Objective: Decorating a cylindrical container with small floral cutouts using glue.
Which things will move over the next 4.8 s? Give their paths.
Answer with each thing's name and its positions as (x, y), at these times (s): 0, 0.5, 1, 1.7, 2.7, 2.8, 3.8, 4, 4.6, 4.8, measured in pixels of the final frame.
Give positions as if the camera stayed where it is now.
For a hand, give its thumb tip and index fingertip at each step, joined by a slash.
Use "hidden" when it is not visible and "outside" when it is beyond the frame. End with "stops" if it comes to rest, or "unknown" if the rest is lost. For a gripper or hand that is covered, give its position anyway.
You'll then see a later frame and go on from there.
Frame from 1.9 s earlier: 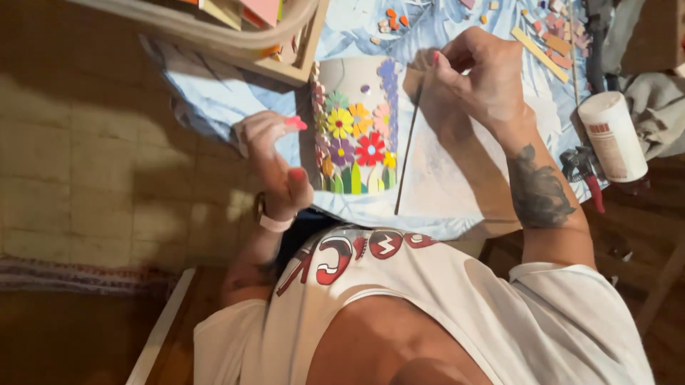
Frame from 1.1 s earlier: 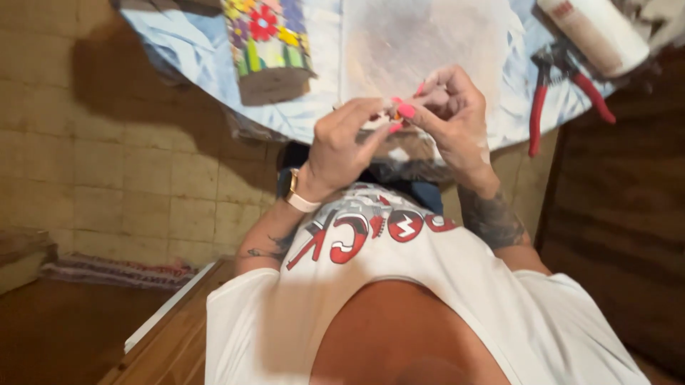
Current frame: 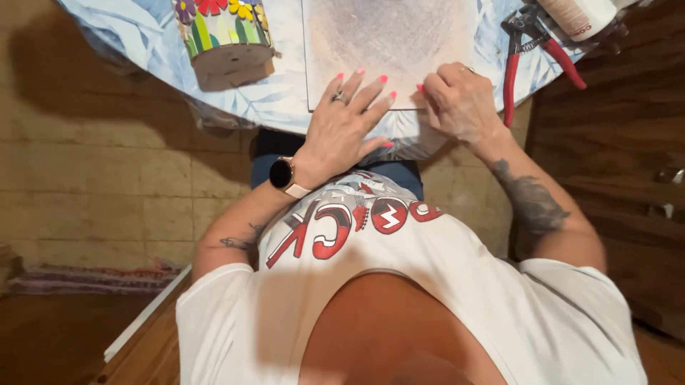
small orange petal piece: hidden hidden hidden (397, 98) hidden hidden (370, 101) hidden hidden hidden
left hand: (389, 141)/(391, 95) (389, 151)/(388, 98) (392, 137)/(390, 93) (393, 107)/(398, 89) (366, 140)/(349, 104) (367, 115)/(363, 88) (362, 108)/(364, 96) (360, 105)/(363, 93) (355, 144)/(343, 106) (357, 144)/(342, 106)

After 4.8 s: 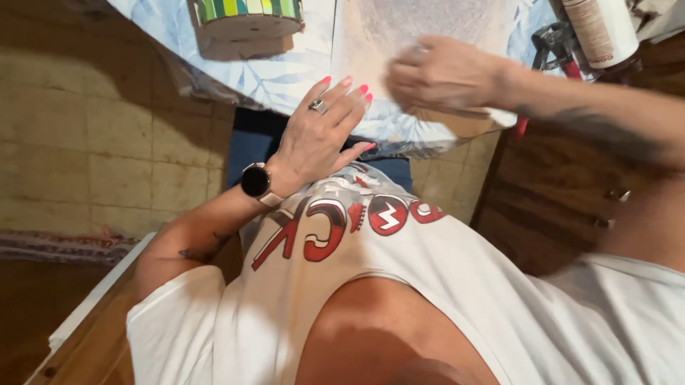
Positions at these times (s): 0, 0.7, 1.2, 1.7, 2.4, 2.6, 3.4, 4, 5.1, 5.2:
left hand: (374, 145)/(366, 102) (387, 104)/(394, 89) (388, 134)/(383, 97) (381, 149)/(371, 98) (387, 103)/(399, 81) (388, 104)/(398, 85) (372, 142)/(370, 98) (374, 144)/(370, 98) (380, 160)/(370, 94) (378, 159)/(370, 96)
right hand: (405, 91)/(406, 80) (404, 95)/(407, 108) (428, 93)/(439, 101) unknown

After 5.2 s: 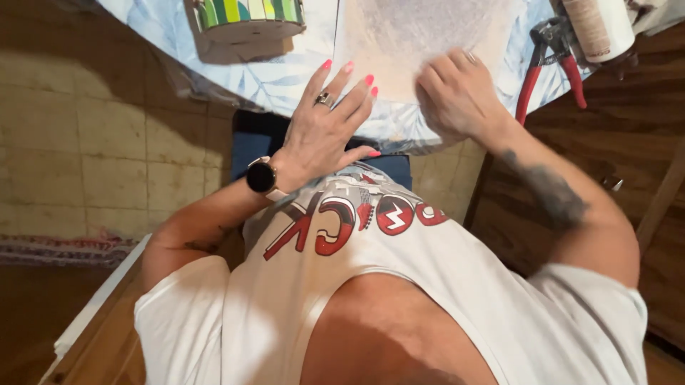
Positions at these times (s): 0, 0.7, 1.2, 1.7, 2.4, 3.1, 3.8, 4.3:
small orange petal piece: hidden hidden hidden (438, 99) (407, 136) (427, 104) (449, 70) (456, 76)
left hand: (382, 156)/(372, 93) (377, 153)/(372, 91) (401, 156)/(378, 96) (442, 116)/(457, 88) (388, 77)/(420, 40) (410, 116)/(417, 91) (429, 72)/(434, 56) (433, 81)/(437, 64)
right hand: (414, 78)/(426, 82) (390, 57)/(409, 61) (480, 111)/(489, 108) (457, 93)/(436, 109) (463, 100)/(454, 89) (436, 111)/(446, 114) (460, 82)/(451, 63) (461, 84)/(460, 67)

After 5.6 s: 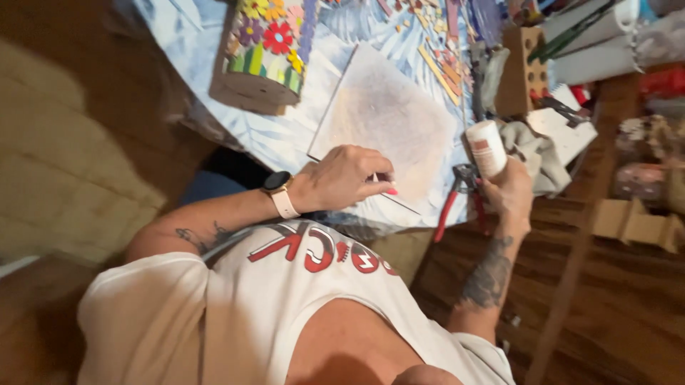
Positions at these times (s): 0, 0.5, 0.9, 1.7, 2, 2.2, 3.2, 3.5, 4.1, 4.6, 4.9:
small orange petal piece: hidden (395, 173) (398, 180) (400, 177) (401, 175) (404, 173) (300, 80) (266, 39) (307, 11) outside outside
white glue bottle: (487, 150) (576, 199) (553, 211) (557, 208) (557, 206) (556, 206) (476, 139) stops
flower-decorated cylindrical container: (268, 48) (268, 48) (268, 48) (268, 48) (268, 48) (268, 48) (268, 48) (268, 48) (268, 48) (283, 52) (281, 45)
left hand: (393, 188)/(391, 180) (397, 179)/(386, 170) (398, 181)/(381, 178) (402, 173)/(380, 177) (406, 175)/(380, 178) (394, 162)/(380, 178) (300, 89)/(294, 94) (270, 45)/(267, 47) outside outside outside
right hand: (481, 181)/(501, 162) (535, 204)/(568, 181) (504, 220)/(522, 179) (504, 211)/(523, 180) (501, 207)/(520, 177) (501, 203)/(521, 176) (346, 100)/(352, 102) (281, 64)/(274, 46) (323, 13)/(319, 9) outside outside

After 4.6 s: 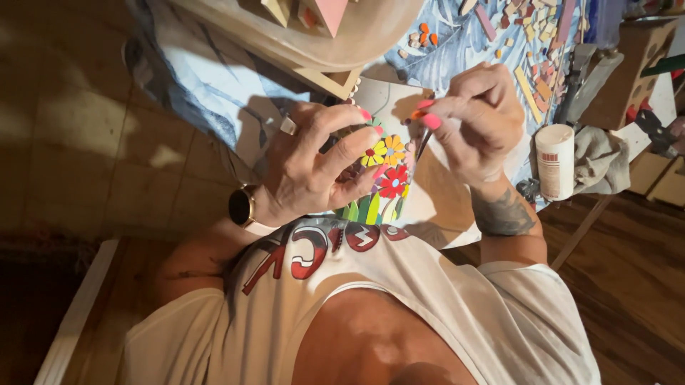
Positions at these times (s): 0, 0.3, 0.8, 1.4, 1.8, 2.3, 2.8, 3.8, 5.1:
small orange petal piece: (416, 114) (441, 114) (417, 135) (412, 132) (409, 131) (405, 128) (402, 126) stops
left hand: (382, 163)/(376, 130) (378, 157)/(380, 131) (378, 160)/(376, 130) (386, 199)/(390, 136) (385, 197)/(390, 132) (382, 198)/(389, 129) (386, 199)/(390, 125) (388, 200)/(397, 114) (388, 200)/(390, 122)
right hand: (431, 112)/(428, 109) (453, 112)/(450, 109) (439, 133)/(430, 117) (450, 134)/(418, 123) (448, 133)/(414, 124) (431, 127)/(408, 117) (430, 123)/(404, 112) (415, 124)/(419, 106) (413, 121)/(417, 106)

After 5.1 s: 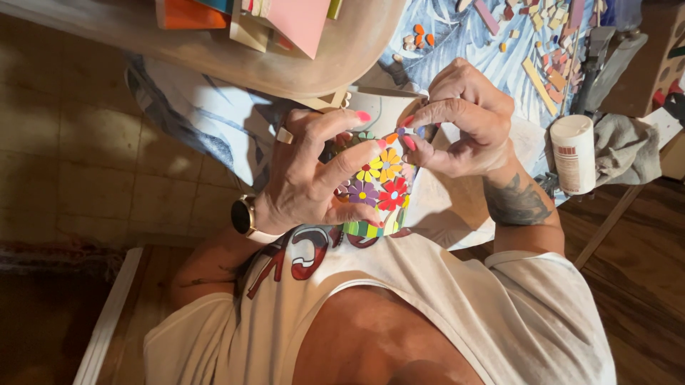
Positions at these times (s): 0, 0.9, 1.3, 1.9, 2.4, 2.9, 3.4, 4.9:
left hand: (378, 223)/(378, 141) (376, 224)/(377, 142) (377, 223)/(377, 145) (377, 224)/(379, 141) (378, 225)/(377, 142) (377, 226)/(379, 141) (380, 225)/(379, 140) (372, 234)/(364, 136)
right hand: (403, 136)/(407, 121) (404, 153)/(403, 131) (401, 150)/(403, 133) (426, 140)/(418, 128) (409, 166)/(402, 145) (404, 169)/(399, 140) (497, 87)/(492, 86) (429, 61)/(440, 46)

